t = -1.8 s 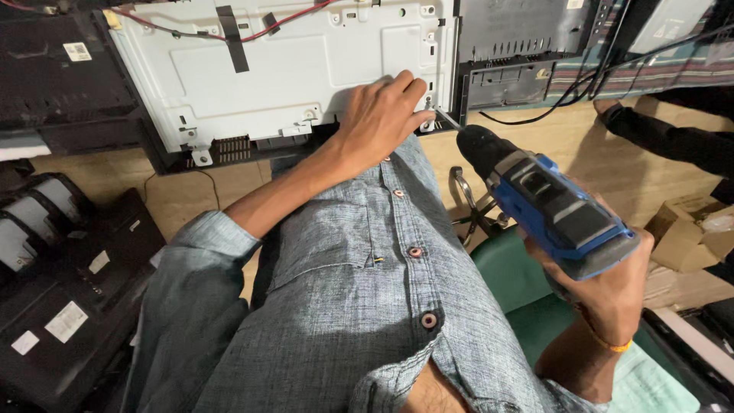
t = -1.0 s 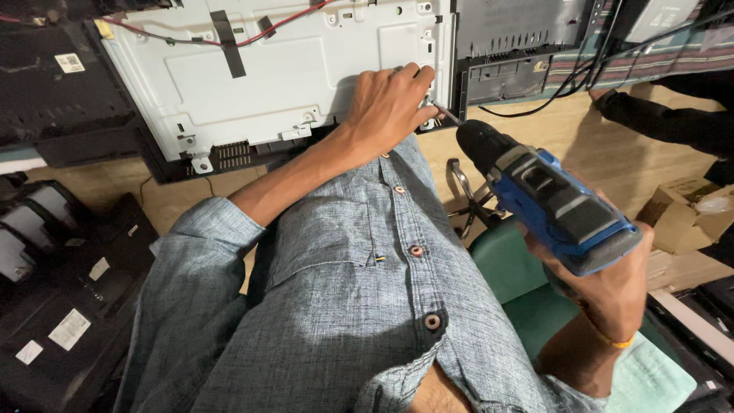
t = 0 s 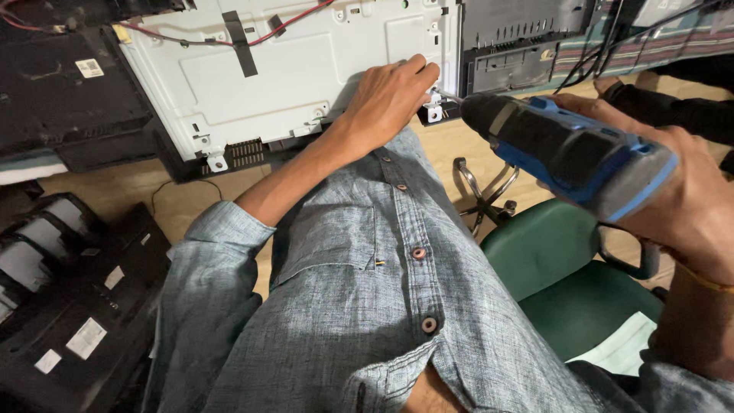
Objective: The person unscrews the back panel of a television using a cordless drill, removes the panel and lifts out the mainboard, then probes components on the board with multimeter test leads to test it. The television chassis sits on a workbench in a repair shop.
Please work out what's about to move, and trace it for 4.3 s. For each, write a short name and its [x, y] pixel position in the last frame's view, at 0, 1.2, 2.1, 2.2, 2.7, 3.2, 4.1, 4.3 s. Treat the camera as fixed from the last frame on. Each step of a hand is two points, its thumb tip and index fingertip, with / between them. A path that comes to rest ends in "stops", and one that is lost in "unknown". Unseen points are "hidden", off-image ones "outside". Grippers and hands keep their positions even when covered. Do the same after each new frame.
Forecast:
blue and black cordless drill: [571, 155] [575, 198] [557, 120] [557, 120] [563, 118] [557, 86] [612, 89] [565, 92]
left hand: [427, 97]/[424, 81] [424, 79]/[424, 67] [426, 45]/[439, 40] [424, 48]/[437, 41] [418, 44]/[435, 43] [419, 43]/[432, 43] [355, 25]/[381, 19] [294, 15]/[344, 7]
right hand: [557, 192]/[568, 110] [544, 227]/[579, 145] [516, 156]/[557, 99] [519, 160]/[561, 97] [520, 159]/[563, 84] [552, 125]/[566, 29] [607, 158]/[649, 52] [544, 158]/[580, 61]

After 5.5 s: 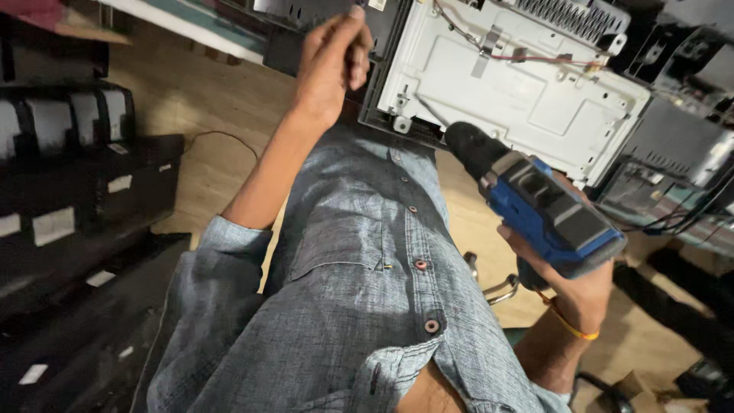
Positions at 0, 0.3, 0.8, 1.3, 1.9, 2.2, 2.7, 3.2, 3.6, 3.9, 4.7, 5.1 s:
blue and black cordless drill: [537, 204] [489, 204] [472, 190] [457, 192] [451, 192] [456, 196] [462, 190] [450, 140] [550, 212] [714, 246] outside outside
left hand: [353, 20]/[361, 50] [386, 82]/[353, 99] [377, 96]/[348, 118] [381, 93]/[350, 117] [382, 95]/[352, 119] [379, 94]/[351, 120] [384, 94]/[352, 116] [383, 90]/[356, 112] [360, 58]/[370, 74] [468, 11]/[487, 46] outside/[535, 0] outside
right hand: [505, 241]/[544, 185] [468, 248]/[509, 198] [459, 243]/[502, 192] [451, 247]/[495, 185] [451, 241]/[496, 184] [450, 246]/[497, 189] [493, 248]/[508, 175] [497, 205]/[492, 114] [521, 246]/[557, 168] [577, 254]/[637, 205] outside outside

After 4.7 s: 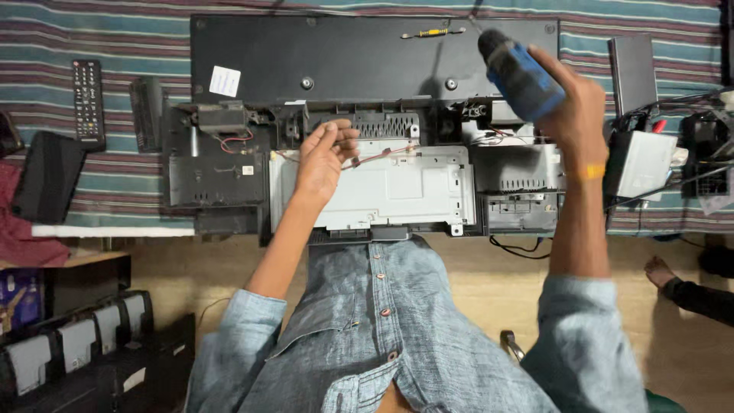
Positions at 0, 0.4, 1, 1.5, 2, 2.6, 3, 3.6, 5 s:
blue and black cordless drill: [522, 78] [499, 55] [516, 37] [507, 58] stops
left hand: [330, 126]/[345, 126] [366, 58]/[377, 49] [374, 30]/[381, 18] [331, 107]/[321, 84] [296, 194]/[279, 191] [361, 198]/[351, 184] [410, 227]/[415, 203] [383, 204]/[388, 198] [305, 259]/[279, 238]
right hand: [521, 100]/[530, 56] [508, 58]/[478, 17] [517, 39]/outside [495, 89]/[495, 62] [463, 165]/[473, 139] [499, 174]/[498, 168] [553, 302]/[548, 291] [543, 259]/[530, 241] [447, 253]/[444, 219]

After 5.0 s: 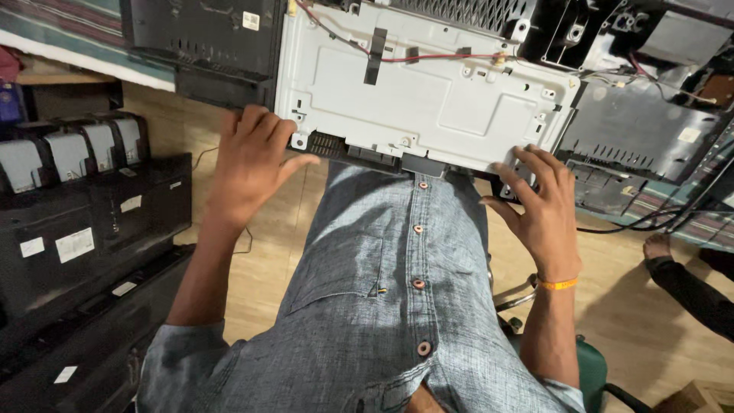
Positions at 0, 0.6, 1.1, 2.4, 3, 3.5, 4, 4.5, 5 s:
blue and black cordless drill: outside outside outside outside outside outside [634, 9] outside outside
left hand: [315, 166]/[289, 134] [315, 157]/[294, 130] [314, 138]/[288, 134] [312, 138]/[293, 138] [309, 137]/[289, 142] [365, 81]/[349, 79] [430, 50]/[427, 29] [386, 20]/[406, 16] [381, 15]/[398, 17]
right hand: [481, 205]/[496, 166] [480, 196]/[499, 179] [507, 128]/[553, 79] [509, 45]/[529, 24] unknown

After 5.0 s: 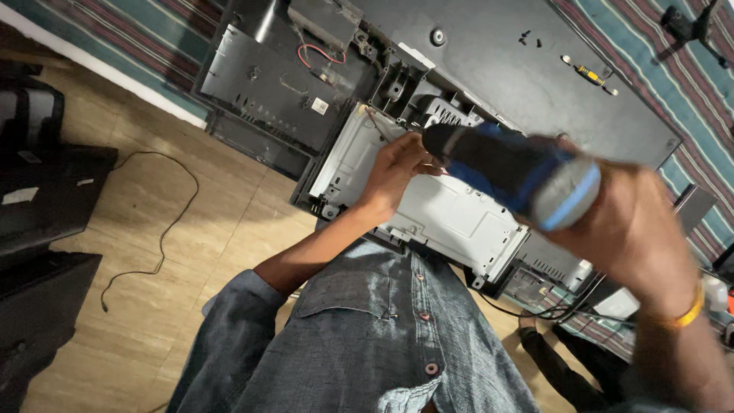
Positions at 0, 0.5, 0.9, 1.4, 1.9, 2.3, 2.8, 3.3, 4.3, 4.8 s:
blue and black cordless drill: [516, 172] [509, 122] [606, 206] [659, 192] [631, 140] [633, 157] hidden hidden hidden hidden
metal panel with green mainboard: [420, 201] [420, 201] [420, 201] [420, 201] [420, 201] [420, 201] [420, 201] [424, 204] [448, 218] [439, 146]
left hand: [423, 144]/[433, 149] [431, 166]/[441, 167] [401, 132]/[423, 135] [508, 83]/[495, 81] [509, 38]/[502, 24] [407, 181]/[409, 144] [334, 218]/[305, 210] [330, 219]/[316, 213] [349, 206]/[318, 183] unknown
right hand: [525, 212]/[543, 142] [524, 173]/[542, 119] [582, 257]/[584, 197] [635, 212]/[680, 185] [627, 154]/[657, 114] [648, 168]/[659, 145] [518, 239]/[537, 229] [509, 225]/[529, 224] [572, 231]/[535, 242] [554, 214]/[530, 237]

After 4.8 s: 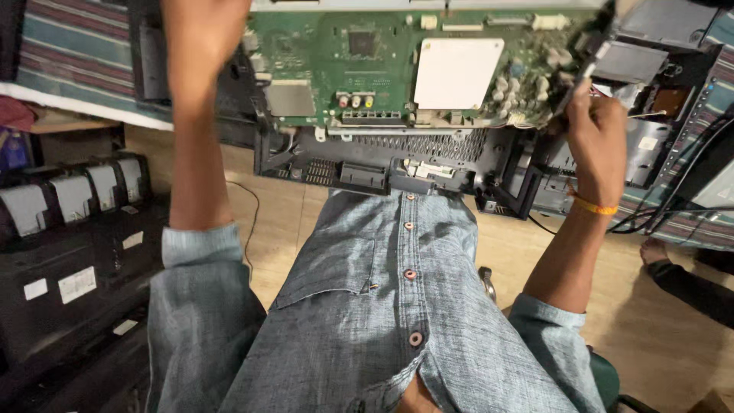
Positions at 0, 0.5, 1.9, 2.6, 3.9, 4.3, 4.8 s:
metal panel with green mainboard: [419, 63] [411, 79] [402, 85] stops
right hand: [588, 89]/[570, 132] [559, 102]/[548, 147] [616, 98]/[587, 100] [594, 93]/[572, 100] [600, 92]/[580, 92] [623, 143]/[607, 129] [433, 243]/[440, 234]

